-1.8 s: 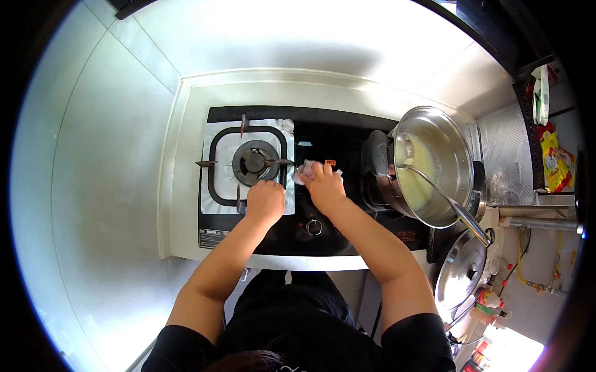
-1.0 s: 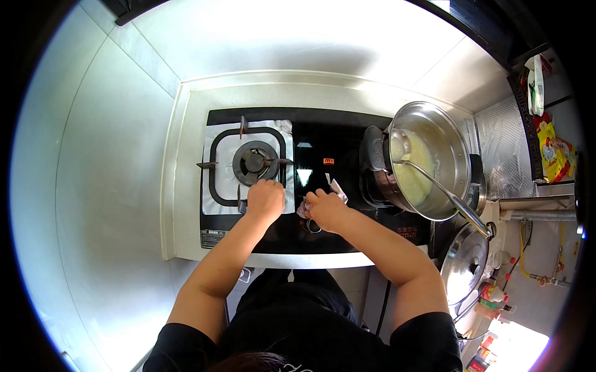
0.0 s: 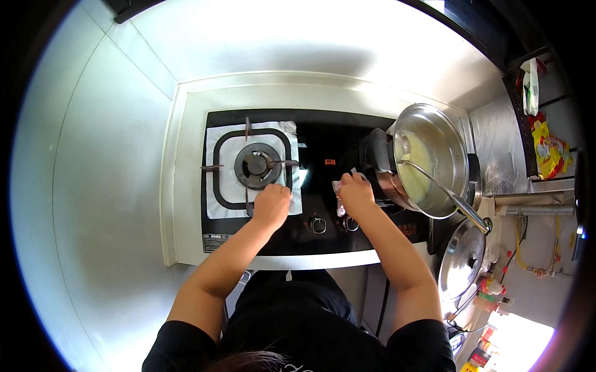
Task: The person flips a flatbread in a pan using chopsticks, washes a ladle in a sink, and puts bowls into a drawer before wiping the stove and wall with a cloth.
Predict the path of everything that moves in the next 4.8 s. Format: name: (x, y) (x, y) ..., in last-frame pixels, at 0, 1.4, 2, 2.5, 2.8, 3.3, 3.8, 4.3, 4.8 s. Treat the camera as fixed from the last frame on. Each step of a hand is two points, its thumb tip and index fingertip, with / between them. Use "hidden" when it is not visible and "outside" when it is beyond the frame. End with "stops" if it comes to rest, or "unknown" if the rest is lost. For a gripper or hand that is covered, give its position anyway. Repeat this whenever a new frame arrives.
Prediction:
pink and grey cloth: (346, 191) (255, 233) (221, 229) (273, 247) (264, 240) (176, 171) (176, 173) (335, 20) (374, 14)
left hand: (291, 197)/(284, 197) (220, 228)/(216, 223) (196, 244)/(192, 238) (201, 232)/(196, 226) (196, 236)/(191, 229) (189, 249)/(183, 244) (173, 205)/(164, 200) (217, 134)/(205, 118) (215, 135)/(204, 122)
right hand: (341, 196)/(343, 192) (246, 255)/(235, 243) (213, 248)/(202, 240) (272, 263)/(259, 257) (252, 255)/(239, 249) (186, 164)/(177, 147) (183, 176)/(175, 162) (323, 18)/(333, 14) (363, 11)/(368, 6)

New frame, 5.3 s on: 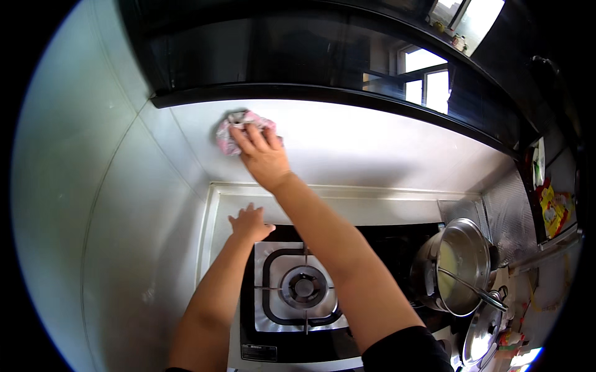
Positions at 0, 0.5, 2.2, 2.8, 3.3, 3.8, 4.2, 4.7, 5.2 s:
pink and grey cloth: (244, 131) (279, 116) (236, 172) (178, 217) (221, 252) (218, 274) (211, 306) (215, 337) (178, 342)
left hand: (272, 229)/(260, 209) (256, 249)/(243, 231) (256, 245)/(242, 226) (241, 264)/(233, 254) (226, 306)/(215, 295) (219, 333)/(207, 324) (209, 358)/(196, 350) (206, 370)/(193, 362) outside/(195, 370)
right hand: (244, 151)/(235, 130) (262, 125)/(278, 104) (235, 167)/(245, 164) (186, 234)/(173, 211) (228, 269)/(223, 260) (215, 289)/(219, 269) (225, 326)/(214, 318) (225, 343)/(216, 334) (183, 339)/(166, 323)

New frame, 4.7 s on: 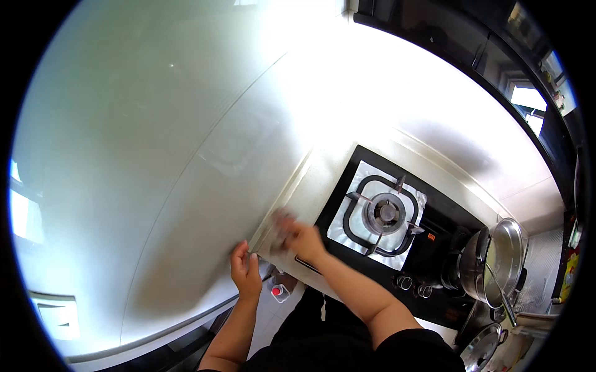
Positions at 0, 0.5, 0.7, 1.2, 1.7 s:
pink and grey cloth: (282, 229) (260, 208) (300, 88) (249, 30) (298, 178)
left hand: (254, 256)/(246, 244) (255, 260)/(246, 250) (245, 257)/(235, 247) (240, 255)/(227, 242) (252, 265)/(245, 252)
right hand: (287, 238)/(284, 226) (265, 209)/(263, 184) (289, 115)/(293, 85) (253, 65)/(238, 34) (292, 192)/(289, 181)

